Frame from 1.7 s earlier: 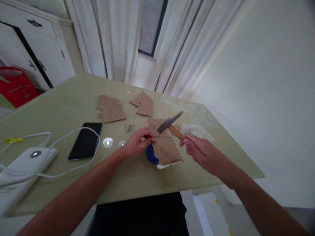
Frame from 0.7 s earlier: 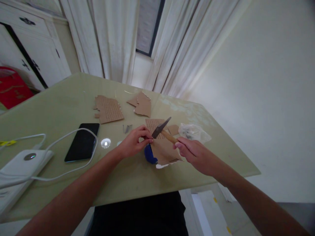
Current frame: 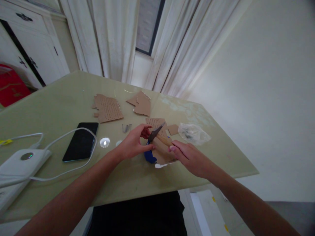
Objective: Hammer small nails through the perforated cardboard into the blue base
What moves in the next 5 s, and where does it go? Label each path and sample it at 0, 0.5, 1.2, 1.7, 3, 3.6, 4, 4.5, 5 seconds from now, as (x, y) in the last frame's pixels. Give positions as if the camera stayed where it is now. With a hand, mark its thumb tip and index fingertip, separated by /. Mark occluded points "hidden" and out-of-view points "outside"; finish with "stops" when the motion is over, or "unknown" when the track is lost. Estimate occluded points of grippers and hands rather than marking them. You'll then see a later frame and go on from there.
wooden-handled hammer: (163, 140) (185, 131) (206, 125) (208, 124) (209, 125) (208, 125) stops
small silver nail: hidden hidden hidden (121, 124) (148, 132) (152, 137) stops
left hand: (156, 147)/(153, 128) (154, 137)/(147, 128) (151, 131)/(149, 137) (121, 123)/(120, 123) (147, 130)/(147, 129) (150, 133)/(152, 134) (150, 133)/(152, 134) (152, 135)/(153, 137) (153, 136)/(153, 138)
right hand: (170, 147)/(174, 156) (187, 137)/(183, 143) (202, 128)/(195, 131) (203, 126)/(196, 129) (203, 128)/(196, 132) (202, 129)/(195, 132) stops

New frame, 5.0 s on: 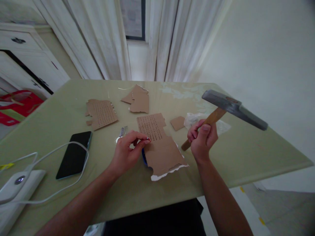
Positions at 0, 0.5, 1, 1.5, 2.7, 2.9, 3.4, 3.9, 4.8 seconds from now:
wooden-handled hammer: (216, 116) (182, 123) (164, 134) (168, 128) (168, 129) (166, 132) (160, 141) (166, 131) (215, 107)
left hand: (147, 139)/(147, 141) (148, 140)/(147, 141) (148, 140)/(149, 141) (148, 140)/(149, 141) (153, 147)/(150, 139) (154, 149)/(151, 137) (153, 149)/(150, 135) (150, 144)/(145, 127) (146, 129)/(146, 139)
right hand: (206, 123)/(199, 127) (184, 132)/(191, 144) (171, 143)/(184, 155) (171, 140)/(184, 153) (175, 140)/(188, 154) (171, 142)/(183, 155) (168, 146)/(177, 157) (170, 139)/(180, 150) (206, 113)/(197, 120)

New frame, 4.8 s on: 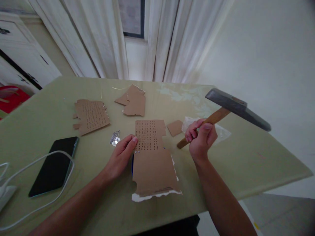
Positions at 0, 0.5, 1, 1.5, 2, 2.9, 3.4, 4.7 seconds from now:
blue base: (133, 165) (132, 172) (132, 168) (133, 171) stops
small silver nail: hidden hidden hidden (111, 135) (109, 132) (140, 146) stops
left hand: (139, 137)/(139, 147) (147, 153)/(149, 146) (131, 139)/(141, 143) (110, 136)/(108, 138) (109, 132)/(108, 133) (138, 146)/(139, 145) (138, 147)/(139, 147) (138, 148)/(142, 150)

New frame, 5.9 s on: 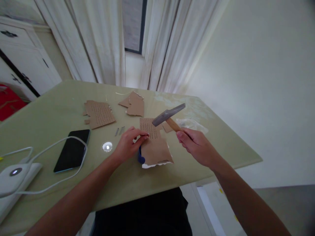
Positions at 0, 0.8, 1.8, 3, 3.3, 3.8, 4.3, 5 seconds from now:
wooden-handled hammer: (173, 124) (166, 124) (158, 136) (197, 112) stops
small silver nail: (147, 136) (148, 135) hidden (143, 142) (143, 142) hidden hidden hidden
small silver nail: hidden hidden hidden (116, 129) (137, 129) (145, 135) stops
left hand: (147, 136)/(148, 136) (147, 136)/(148, 137) (150, 142)/(149, 133) (115, 129)/(113, 130) (136, 127)/(136, 127) (144, 135)/(144, 136) stops
right hand: (176, 131)/(182, 144) (169, 130)/(177, 144) (165, 139)/(172, 149) (192, 116)/(185, 123) stops

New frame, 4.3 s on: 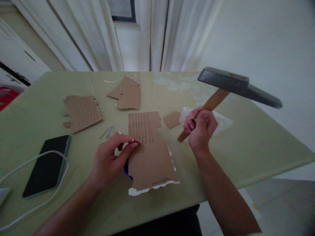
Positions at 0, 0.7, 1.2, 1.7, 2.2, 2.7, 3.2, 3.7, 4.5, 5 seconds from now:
wooden-handled hammer: (216, 100) (216, 99) (214, 100) (192, 109) (158, 137) (160, 130) (162, 128) (155, 140) (206, 92) (219, 102)
left hand: (134, 142)/(138, 143) (134, 141)/(137, 141) (137, 142)/(140, 143) (139, 142)/(141, 143) (140, 140)/(144, 141) (140, 140)/(145, 140) (145, 147)/(145, 140) (145, 149)/(142, 135) (136, 147)/(133, 125) (103, 132)/(101, 133)
right hand: (204, 108)/(194, 118) (204, 108)/(193, 119) (204, 108)/(193, 119) (187, 118)/(186, 132) (168, 147)/(184, 163) (167, 140)/(182, 158) (167, 139)/(182, 158) (164, 146)/(174, 161) (198, 100)/(189, 115) (210, 108)/(196, 120)

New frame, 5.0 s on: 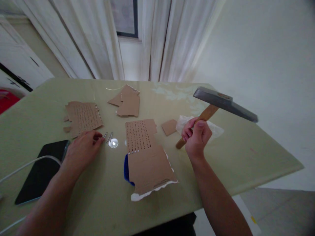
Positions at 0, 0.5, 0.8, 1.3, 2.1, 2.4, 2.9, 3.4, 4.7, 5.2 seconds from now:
wooden-handled hammer: (209, 113) (207, 113) (210, 112) (209, 113) (208, 113) (208, 113) (206, 113) (167, 135) (158, 146) (158, 143)
small silver nail: (105, 136) (103, 134) (112, 128) (136, 144) (137, 145) (138, 145) (140, 145) (143, 145) hidden hidden
left hand: (102, 137)/(100, 138) (101, 136)/(101, 138) (110, 128)/(112, 125) (136, 146)/(137, 145) (137, 146)/(140, 147) (137, 147)/(140, 148) (139, 147)/(141, 148) (141, 147)/(144, 146) (147, 155)/(146, 146) (147, 156)/(144, 138)
right hand: (201, 118)/(191, 128) (202, 119)/(190, 130) (205, 119)/(192, 128) (204, 119)/(192, 129) (203, 120)/(191, 130) (203, 120)/(190, 130) (199, 120)/(189, 129) (170, 146)/(185, 162) (165, 152)/(174, 166) (164, 150)/(174, 164)

